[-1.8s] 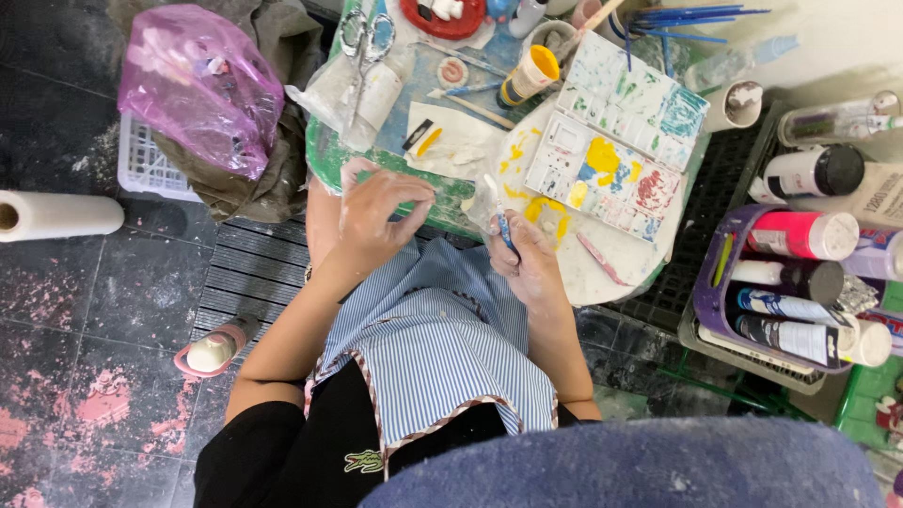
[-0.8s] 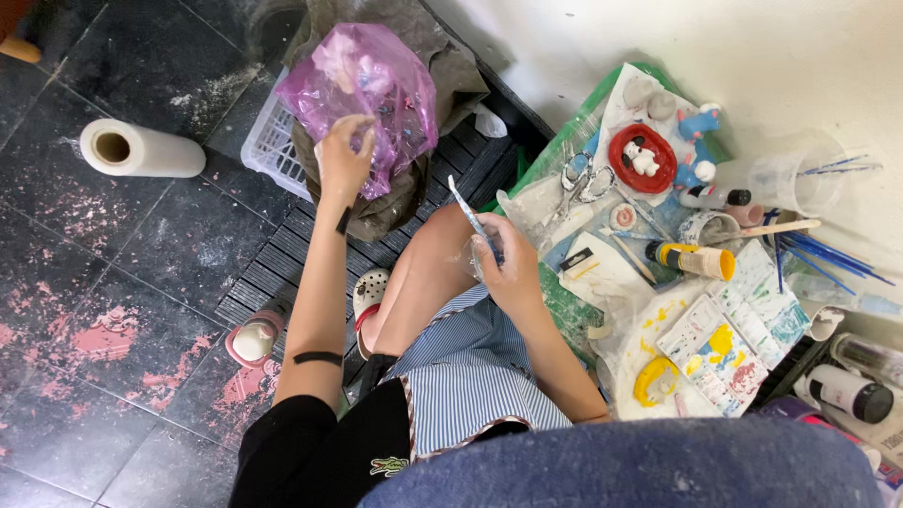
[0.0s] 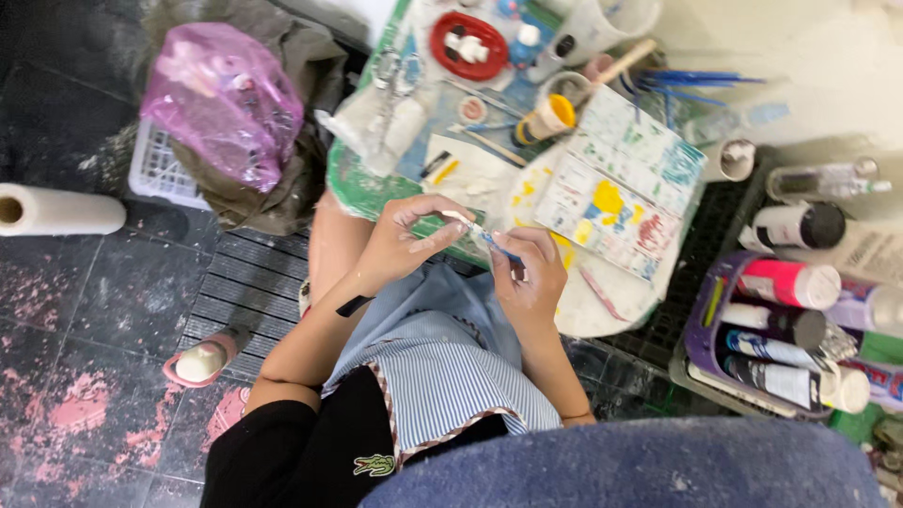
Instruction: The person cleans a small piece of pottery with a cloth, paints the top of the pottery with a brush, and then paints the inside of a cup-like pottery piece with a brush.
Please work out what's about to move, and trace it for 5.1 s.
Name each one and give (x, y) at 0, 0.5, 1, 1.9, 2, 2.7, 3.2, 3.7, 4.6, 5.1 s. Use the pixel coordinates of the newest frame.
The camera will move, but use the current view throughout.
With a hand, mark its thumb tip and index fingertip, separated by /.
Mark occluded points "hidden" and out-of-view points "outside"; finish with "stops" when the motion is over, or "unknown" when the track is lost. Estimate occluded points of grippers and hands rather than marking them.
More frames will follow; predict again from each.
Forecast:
blue and white sculpting tool: (488, 240) (559, 256) (519, 247) (518, 250) (515, 248) (515, 249) (501, 259) (500, 259) stops
left hand: (459, 229)/(464, 221) (528, 250)/(529, 244) (493, 237)/(490, 236) (497, 245)/(490, 238) (494, 240)/(490, 237) (496, 241)/(492, 233) (483, 249)/(467, 245) (487, 248)/(472, 248) (477, 249)/(463, 244) (480, 252)/(465, 249)
right hand: (496, 245)/(500, 238) (572, 267)/(572, 263) (536, 257)/(535, 256) (515, 262)/(526, 250) (516, 259)/(526, 249) (509, 262)/(517, 248) (501, 274)/(503, 257) (509, 272)/(505, 266) (499, 273)/(501, 260) (505, 278)/(500, 270)

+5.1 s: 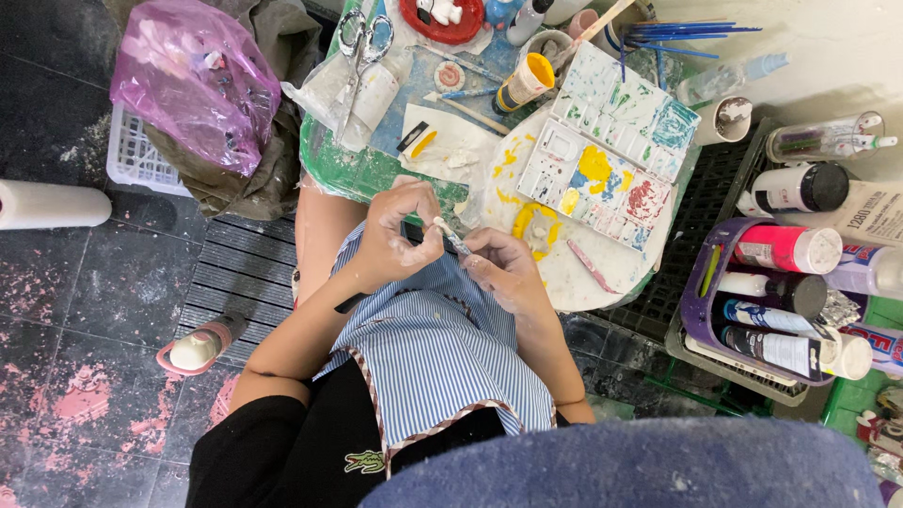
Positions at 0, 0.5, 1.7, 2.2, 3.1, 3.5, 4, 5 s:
blue and white sculpting tool: (460, 246) (466, 238) (473, 233) (466, 236) (461, 232) (353, 195) (295, 180) (423, 224)
left hand: (440, 231)/(423, 227) (449, 227)/(443, 221) (444, 214)/(429, 216) (436, 215)/(420, 216) (373, 182)/(376, 177) (215, 184)/(210, 187) (190, 111)/(182, 95) (332, 210)/(325, 196)
right hand: (471, 260)/(467, 251) (480, 250)/(467, 245) (473, 239)/(478, 230) (470, 250)/(471, 240) (472, 239)/(455, 238) (362, 209)/(357, 190) (307, 193)/(297, 174) (427, 240)/(426, 220)

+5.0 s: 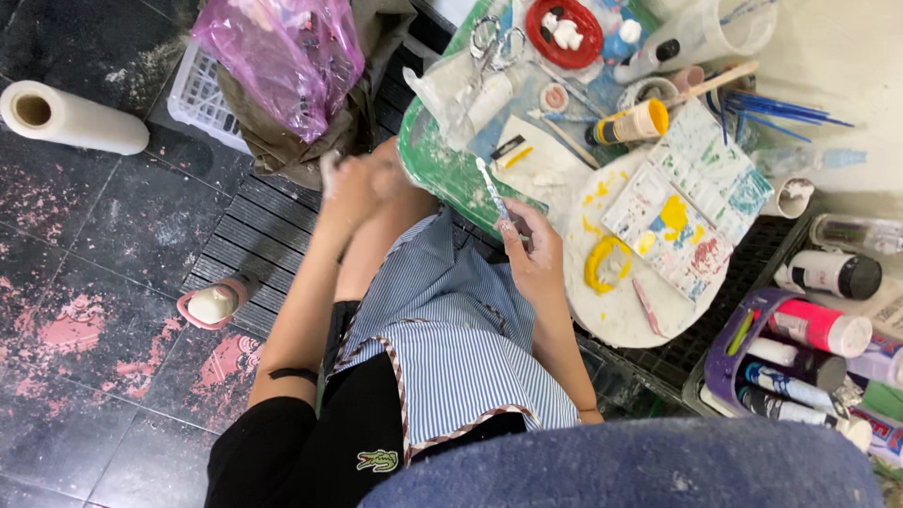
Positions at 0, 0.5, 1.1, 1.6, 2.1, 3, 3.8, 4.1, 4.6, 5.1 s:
blue and white sculpting tool: (501, 207) (611, 284) (713, 330) (719, 352) (713, 330) (703, 320) (653, 305) (649, 320) (626, 317) (639, 331)
cut-open yellow paint tube: (629, 124) (629, 124) (629, 124) (629, 124) (629, 124) (596, 171) (580, 207) (578, 218) (576, 218) (559, 216)
left hand: (400, 181)/(393, 166) (431, 170)/(427, 167) (542, 286)/(541, 280) (557, 279)/(543, 271) (664, 144)/(665, 78) (581, 195)/(620, 152) (562, 220)/(588, 202) (560, 236)/(589, 209) (560, 239)/(592, 224) (546, 232)/(574, 208)
right hand: (503, 224)/(503, 204) (611, 299)/(614, 278) (697, 344)/(710, 342) (714, 347)/(716, 329) (721, 340)/(717, 328) (708, 332)/(711, 332) (674, 328)/(677, 321) (673, 347)/(678, 343) (622, 343)/(648, 341) (661, 362)/(666, 350)

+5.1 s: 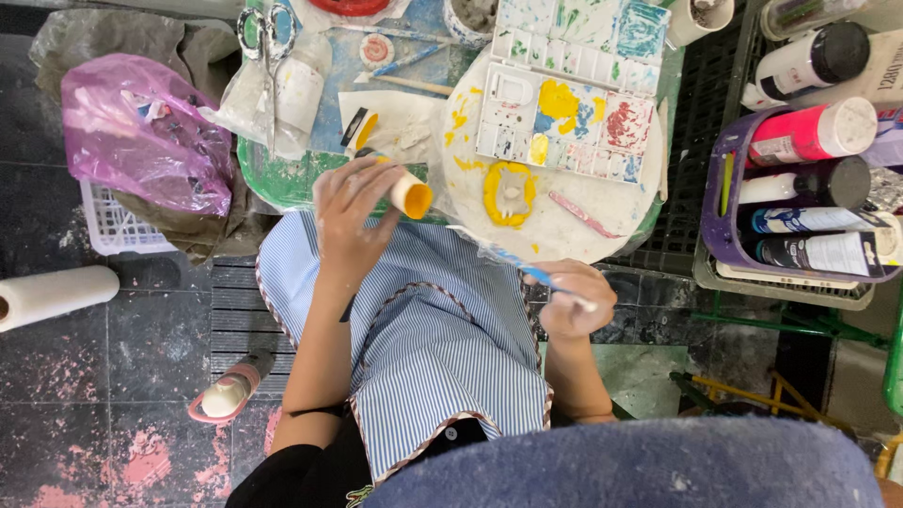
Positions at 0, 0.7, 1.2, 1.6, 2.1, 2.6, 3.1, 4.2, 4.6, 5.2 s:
blue and white sculpting tool: (525, 268) (577, 239) (703, 267) (674, 255) (651, 253) (641, 245) (630, 245) (589, 248) (570, 249) (579, 231)
cut-open yellow paint tube: (397, 185) (415, 182) (432, 173) (406, 154) (391, 151) (401, 108) (408, 133) (414, 152) stops
left hand: (401, 205)/(400, 170) (418, 205)/(398, 162) (431, 188)/(409, 149) (406, 170)/(383, 134) (405, 167)/(387, 140) (411, 134)/(388, 116) (417, 170)/(397, 141) (529, 241)/(534, 237) (554, 245)/(555, 232) (526, 217)/(536, 209)
right hand: (556, 292)/(563, 275) (614, 282)/(612, 258) (726, 312)/(725, 292) (693, 286)/(696, 277) (672, 273)/(672, 266) (649, 263)/(661, 259) (648, 267)/(655, 260) (609, 275)/(618, 272) (587, 273)/(590, 259) (605, 260)/(607, 251)

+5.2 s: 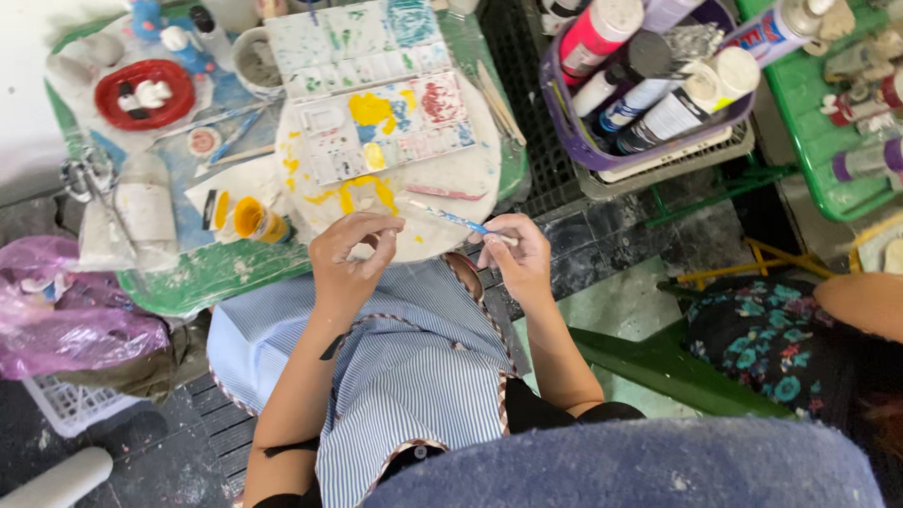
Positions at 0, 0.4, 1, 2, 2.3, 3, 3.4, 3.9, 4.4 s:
blue and white sculpting tool: (459, 222) (432, 227) (425, 232) (374, 260) (364, 268) (356, 277) (374, 250) (367, 242) (321, 271)
left hand: (389, 232)/(393, 221) (355, 235)/(355, 224) (357, 256)/(340, 248) (323, 279)/(319, 268) (315, 279)/(313, 274) (297, 285)/(294, 282) (271, 286)/(265, 291) (281, 287)/(268, 278) (305, 283)/(305, 278)
right hand: (492, 237)/(490, 228) (466, 238)/(466, 227) (457, 233)/(461, 228) (414, 255)/(419, 245) (406, 265)/(408, 258) (396, 279)/(396, 267) (406, 256)/(392, 244) (390, 252)/(380, 239) (339, 284)/(331, 270)

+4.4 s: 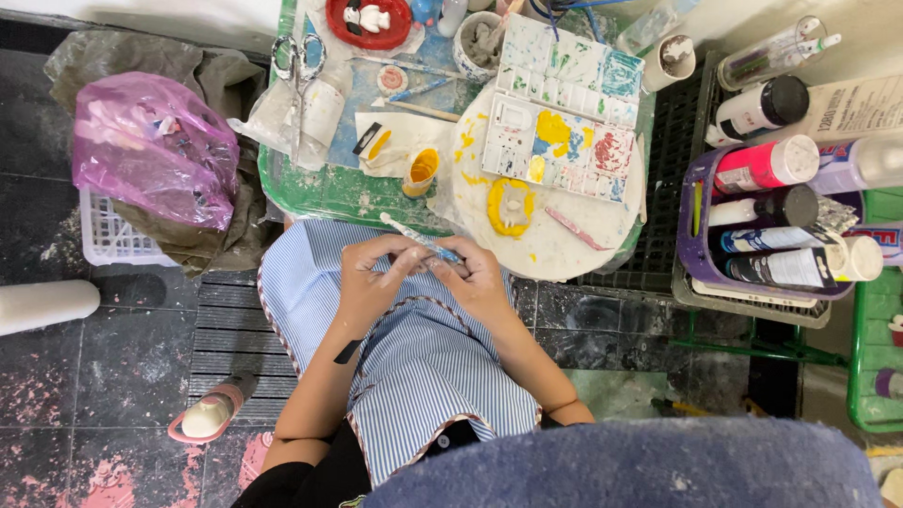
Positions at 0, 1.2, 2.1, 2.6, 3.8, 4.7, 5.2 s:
blue and white sculpting tool: (430, 246) (419, 251) (449, 247) (437, 254) (504, 244) (488, 244) (452, 250)
cut-open yellow paint tube: (420, 172) (420, 172) (420, 172) (420, 172) (383, 219) (383, 221) (367, 226)
left hand: (419, 250)/(421, 246) (384, 242)/(383, 241) (430, 240)/(430, 232) (408, 244)/(414, 239) (393, 227)/(383, 200) (408, 235)/(389, 200) (390, 232)/(373, 203)
right hand: (435, 263)/(433, 248) (438, 265)/(427, 247) (469, 270)/(449, 264) (471, 264)/(467, 259) (539, 250)/(537, 242) (506, 255)/(511, 244) (470, 263)/(475, 251)

